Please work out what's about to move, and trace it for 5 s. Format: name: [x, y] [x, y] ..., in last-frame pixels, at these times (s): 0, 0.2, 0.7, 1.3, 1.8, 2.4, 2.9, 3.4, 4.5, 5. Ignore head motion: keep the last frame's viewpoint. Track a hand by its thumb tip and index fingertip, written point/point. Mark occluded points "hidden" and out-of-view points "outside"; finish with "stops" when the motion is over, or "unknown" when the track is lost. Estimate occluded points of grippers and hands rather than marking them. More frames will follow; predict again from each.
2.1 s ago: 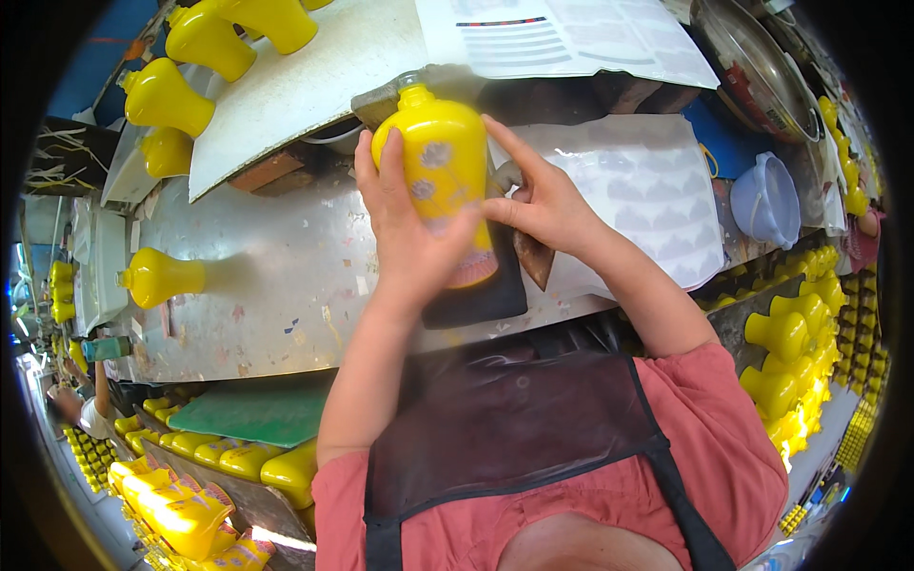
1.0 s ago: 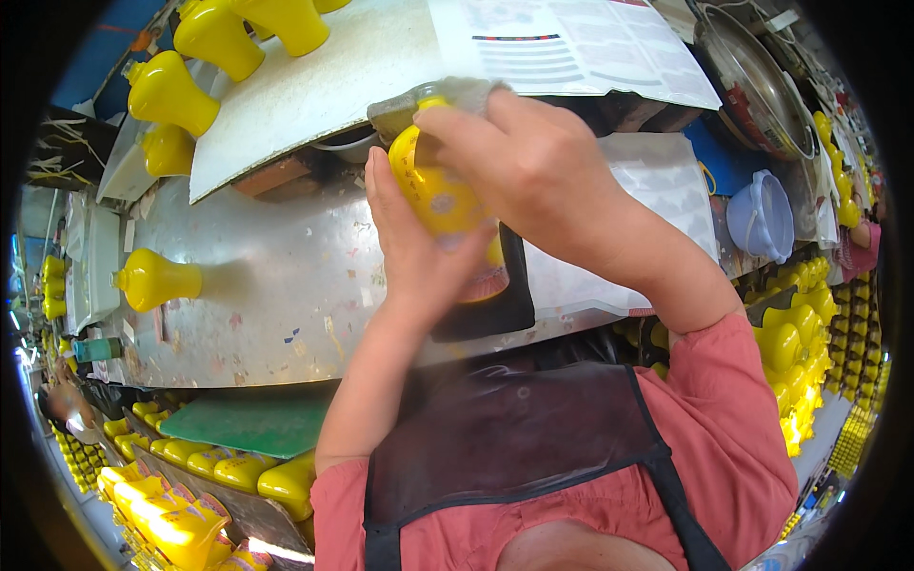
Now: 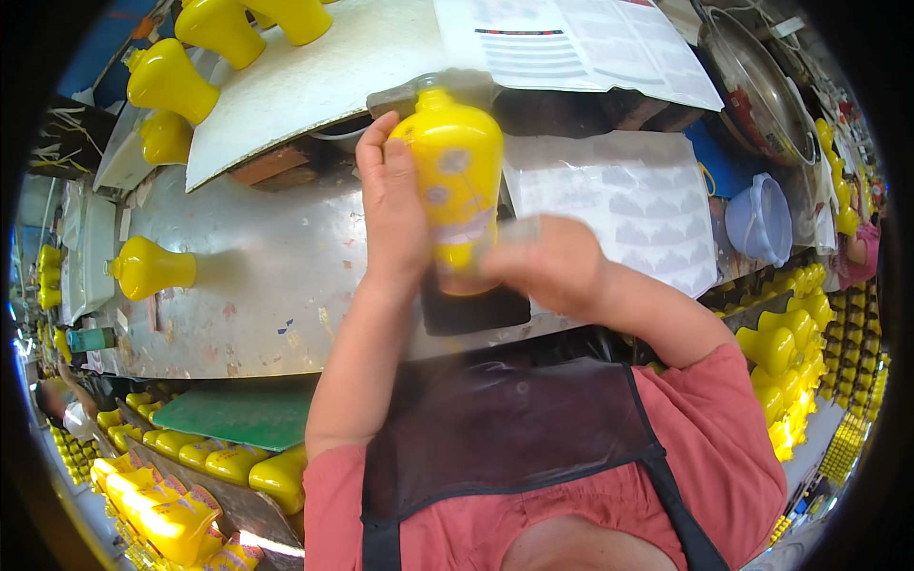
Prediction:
brown flat scraper: [464, 271] [516, 170] [450, 291] [439, 196] [430, 113] [500, 89] [536, 199] hidden [537, 213] [540, 212]
left hand: [391, 142]/[405, 121] [371, 153]/[413, 129] [334, 173]/[394, 127] [383, 159]/[400, 128] [450, 166]/[390, 126] [422, 142]/[419, 118] [440, 129]/[430, 113] [420, 127]/[421, 118] [413, 127]/[421, 120] [420, 161]/[413, 123]
right hand: [491, 257]/[484, 248] [515, 195]/[531, 183] [491, 281]/[476, 280] [482, 294]/[438, 290] [448, 102]/[427, 68] [474, 61]/[462, 56] [474, 163]/[444, 115] [468, 178]/[449, 129] [470, 180]/[460, 106] [472, 177]/[460, 103]

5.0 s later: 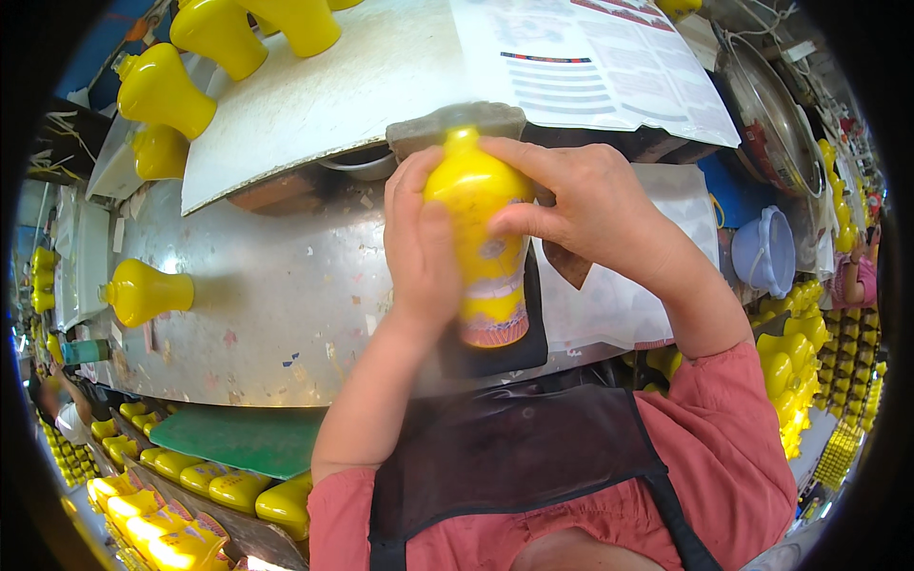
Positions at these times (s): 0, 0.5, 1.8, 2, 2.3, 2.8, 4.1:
brown flat scraper: [567, 263] [532, 147] [526, 220] [501, 310] [514, 253] [515, 226] [527, 156]
left hand: [445, 205]/[433, 157] [477, 243]/[416, 162] [421, 200]/[397, 159] [443, 220]/[393, 168] [442, 221]/[388, 176] [500, 255]/[394, 186] [479, 253]/[397, 185]
right hand: [498, 222]/[487, 139] [524, 157]/[503, 121] [553, 249]/[543, 238] [540, 291]/[533, 284] [530, 250]/[540, 219] [530, 220]/[537, 187] [523, 178]/[519, 144]

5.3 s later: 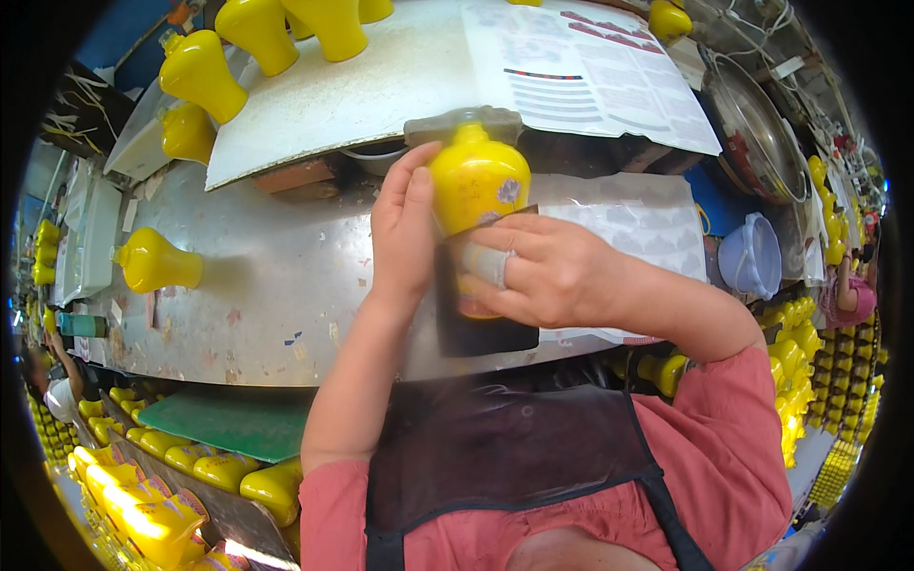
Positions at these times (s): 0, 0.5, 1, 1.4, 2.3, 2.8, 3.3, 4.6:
yellow vase-shaped bottle with floral decals: [478, 203] [492, 215] [499, 213] [495, 214] [492, 223] [488, 218] [490, 211] [580, 199]
brown flat scraper: [478, 236] [521, 135] [509, 142] [483, 293] [553, 236] [555, 306] [597, 179] [576, 200]
thin dark decal strip: [543, 74] [543, 74] [543, 74] [543, 74] [543, 74] [543, 74] [543, 74] [535, 110]
left hand: [430, 171]/[439, 146] [437, 155]/[450, 146] [437, 162]/[443, 143] [418, 162]/[431, 140] [398, 171]/[442, 156] [401, 176]/[434, 160] [460, 220]/[411, 176] [537, 203]/[514, 152]
right hand: [490, 284]/[480, 270] [527, 155]/[521, 122] [524, 148]/[524, 125] [514, 294]/[506, 289] [557, 204]/[542, 206] [532, 230]/[516, 208] [596, 115]/[591, 103] [558, 147]/[557, 125]

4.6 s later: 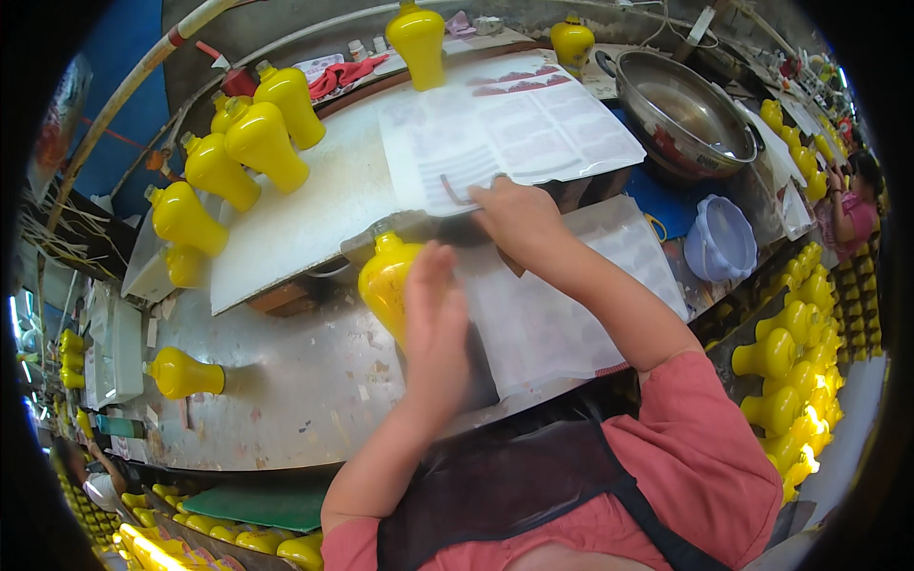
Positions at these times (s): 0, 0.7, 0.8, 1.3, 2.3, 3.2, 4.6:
yellow vase-shaped bottle with floral decals: [391, 293] [391, 293] [391, 293] [391, 293] [391, 293] [389, 358] [391, 379]
brown flat scraper: [513, 261] [557, 310] [561, 320] [511, 335] [486, 323] [494, 348] [506, 353]
thin dark decal strip: [454, 193] [495, 236] [496, 241] [420, 267] [406, 272] [408, 298] [409, 309]
left hand: [444, 289]/[426, 247] [487, 231]/[485, 228] [486, 236]/[481, 232] [410, 271]/[401, 265] [384, 277]/[383, 273] [386, 299]/[379, 296] [390, 308]/[386, 302]
right hand: [483, 219]/[477, 199] [530, 264]/[520, 250] [530, 266]/[518, 248] [441, 281]/[435, 283] [437, 258]/[445, 259] [443, 283]/[449, 281] [426, 304]/[433, 272]

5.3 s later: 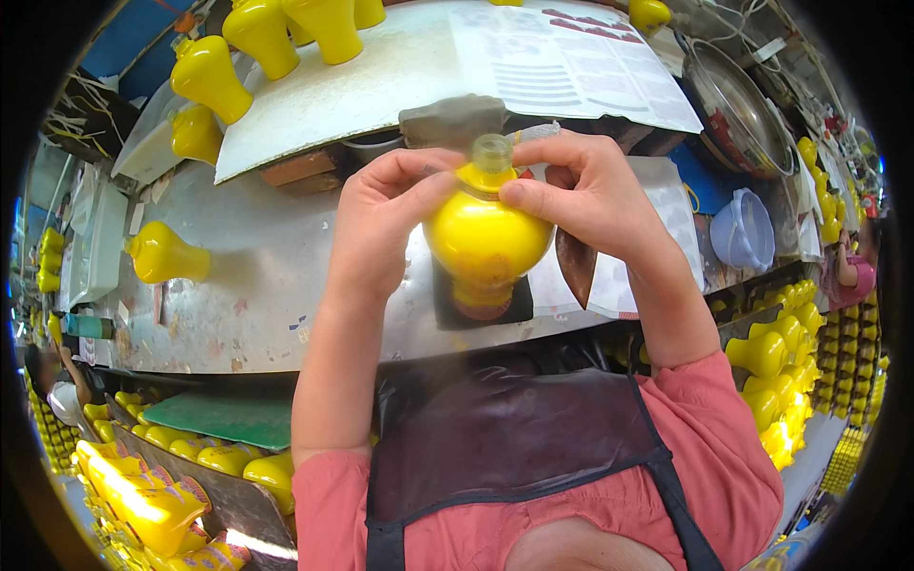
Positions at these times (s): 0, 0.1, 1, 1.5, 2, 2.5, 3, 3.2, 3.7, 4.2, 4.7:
yellow vase-shaped bottle with floral decals: [487, 234] [488, 235] [472, 238] [477, 243] [475, 242] [478, 244] [491, 243] [496, 244] [496, 250] [498, 253] [480, 241]
brown flat scraper: [576, 261] [576, 263] [556, 279] [553, 277] [554, 277] [558, 283] [577, 286] [570, 282] [579, 292] [567, 284] [564, 267]
thin dark decal strip: [478, 193] [480, 195] [460, 203] [462, 197] [459, 195] [468, 203] [495, 207] [503, 201] [506, 213] [504, 218] [470, 214]
left hand: [448, 181]/[448, 171] [450, 179]/[450, 169] [425, 153]/[435, 149] [432, 209]/[440, 181] [441, 201]/[464, 168] [464, 177]/[470, 134] [483, 181]/[472, 148] [490, 197]/[476, 156] [492, 202]/[475, 174] [489, 213]/[474, 183] [451, 230]/[450, 168]
right hand: [506, 189]/[507, 164] [509, 195]/[509, 167] [494, 210]/[492, 173] [488, 198]/[488, 165] [486, 196]/[492, 168] [492, 200]/[500, 173] [530, 194]/[532, 192] [526, 188]/[529, 186] [533, 200]/[531, 192] [525, 182]/[517, 173] [499, 198]/[493, 175]

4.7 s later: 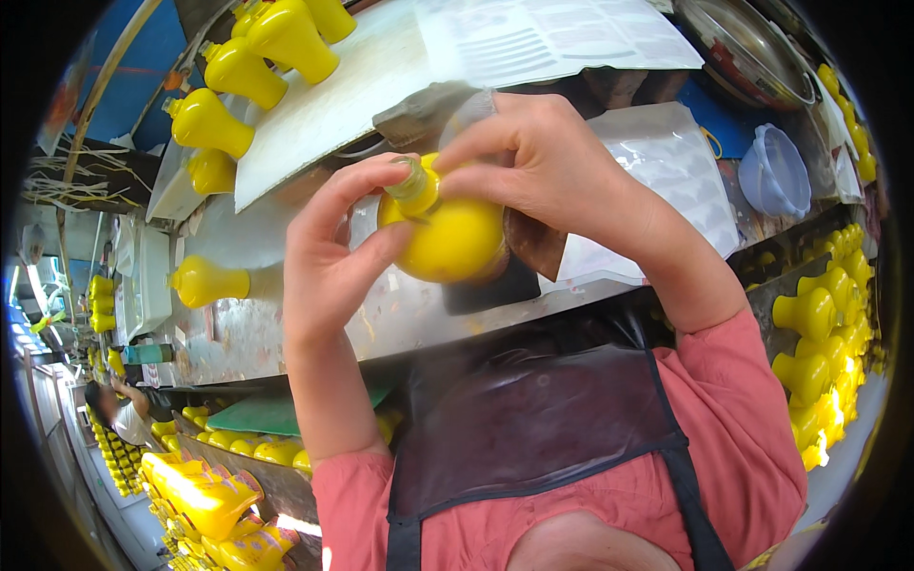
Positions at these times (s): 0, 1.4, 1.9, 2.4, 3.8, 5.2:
yellow vase-shaped bottle with floral decals: [447, 231] [445, 226] [450, 226] [442, 216] [409, 209] [448, 241]
brown flat scraper: [537, 244] [535, 239] [533, 241] [528, 228] hidden [531, 281]
thin dark decal strip: [427, 208] [430, 195] [429, 190] [422, 181] hidden [439, 197]
left hand: [412, 227]/[398, 170] [419, 209]/[404, 161] [432, 197]/[403, 160] [408, 193]/[393, 145] [361, 145]/[371, 135] [428, 176]/[411, 167]
right hand: [451, 187]/[448, 164] [452, 183]/[452, 161] [453, 181]/[447, 159] [443, 168]/[441, 148] [427, 205]/[384, 182] [479, 172]/[458, 143]

